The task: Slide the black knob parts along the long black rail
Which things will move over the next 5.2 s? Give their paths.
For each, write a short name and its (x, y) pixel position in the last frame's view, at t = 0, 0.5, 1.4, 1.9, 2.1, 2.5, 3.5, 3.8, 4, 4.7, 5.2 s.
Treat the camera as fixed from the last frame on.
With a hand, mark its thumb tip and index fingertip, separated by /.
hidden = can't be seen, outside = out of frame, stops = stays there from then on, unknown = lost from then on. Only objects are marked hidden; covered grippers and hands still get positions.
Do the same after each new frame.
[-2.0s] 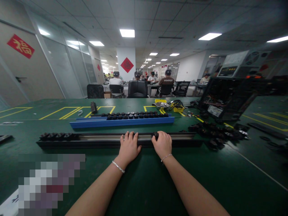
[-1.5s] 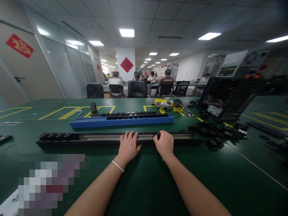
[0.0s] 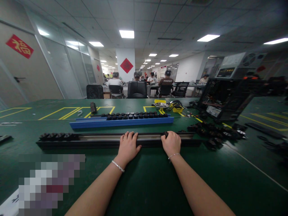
black knob part: (166, 134) (168, 135) (173, 134) (175, 134) (175, 134) (177, 134) (180, 134) (182, 134) (182, 134) (185, 134) (188, 134)
left hand: (140, 145)/(138, 134) (139, 145)/(136, 137) (139, 146)/(135, 139) stops
right hand: (165, 135)/(166, 134) (166, 135)/(167, 135) (171, 135)/(172, 134) (173, 135)/(175, 134) (174, 135)/(175, 134) (175, 135)/(177, 134) (179, 135)/(181, 134) (180, 135)/(182, 134) (181, 135)/(182, 134) (184, 135)/(186, 134) (186, 136)/(188, 134)

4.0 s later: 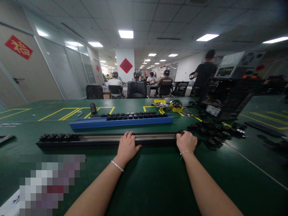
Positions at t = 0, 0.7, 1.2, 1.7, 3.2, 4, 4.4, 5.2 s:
black knob part: (182, 133) (185, 133) (188, 133) (190, 134) (201, 134) (204, 135) (204, 135) (213, 136)
right hand: (181, 135)/(182, 134) (184, 135)/(185, 134) (186, 135)/(188, 133) (189, 135)/(191, 133) (198, 135)/(200, 133) (201, 135)/(202, 132) (202, 135)/(202, 132) (210, 138)/(213, 134)

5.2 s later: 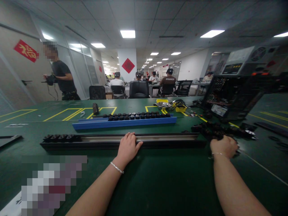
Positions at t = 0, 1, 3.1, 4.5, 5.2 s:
black knob part: (78, 139) hidden (77, 138) (83, 138) (86, 138)
right hand: (217, 140)/(220, 135) (170, 136)/(166, 133) stops

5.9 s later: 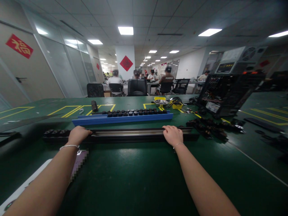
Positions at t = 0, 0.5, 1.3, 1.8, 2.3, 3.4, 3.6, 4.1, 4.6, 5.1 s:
black knob part: (90, 133) (92, 132) (99, 132) (99, 131) (100, 131) (102, 131) (104, 131) (106, 131) (107, 132) (109, 131)
left hand: (92, 132)/(87, 135) (95, 131)/(87, 130) (98, 131)/(92, 130) (98, 132)/(93, 130) (101, 131)/(94, 130) (105, 131)/(100, 129) (106, 131)/(101, 128) (109, 131)/(103, 128) (110, 131)/(104, 128) (111, 131)/(106, 128)

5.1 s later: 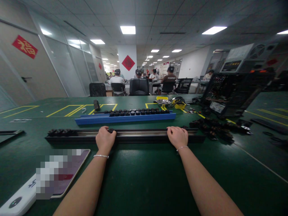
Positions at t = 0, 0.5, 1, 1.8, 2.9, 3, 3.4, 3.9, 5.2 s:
black knob part: (111, 131) (113, 131) (116, 131) (119, 131) (122, 131) (122, 131) (124, 131) (125, 131) (129, 131)
left hand: (113, 131)/(108, 128) (115, 131)/(110, 128) (118, 131)/(113, 128) (121, 131)/(116, 128) (125, 131)/(120, 128) (126, 131)/(120, 129) (127, 131)/(122, 129) (128, 132)/(123, 129) (130, 132)/(126, 130)

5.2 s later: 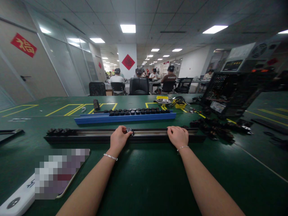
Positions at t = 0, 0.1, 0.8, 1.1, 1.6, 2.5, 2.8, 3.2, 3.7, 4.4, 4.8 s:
black knob part: (129, 131) (129, 131) (132, 131) (132, 131) (134, 131) (136, 131) (138, 131) (139, 132) (140, 132) stops
left hand: (130, 132)/(126, 130) (131, 132)/(126, 130) (131, 132)/(128, 130) (132, 132)/(129, 130) (132, 133)/(130, 131) (135, 135)/(133, 131) (136, 136)/(134, 131) (137, 136)/(135, 131) (139, 138)/(137, 132) stops

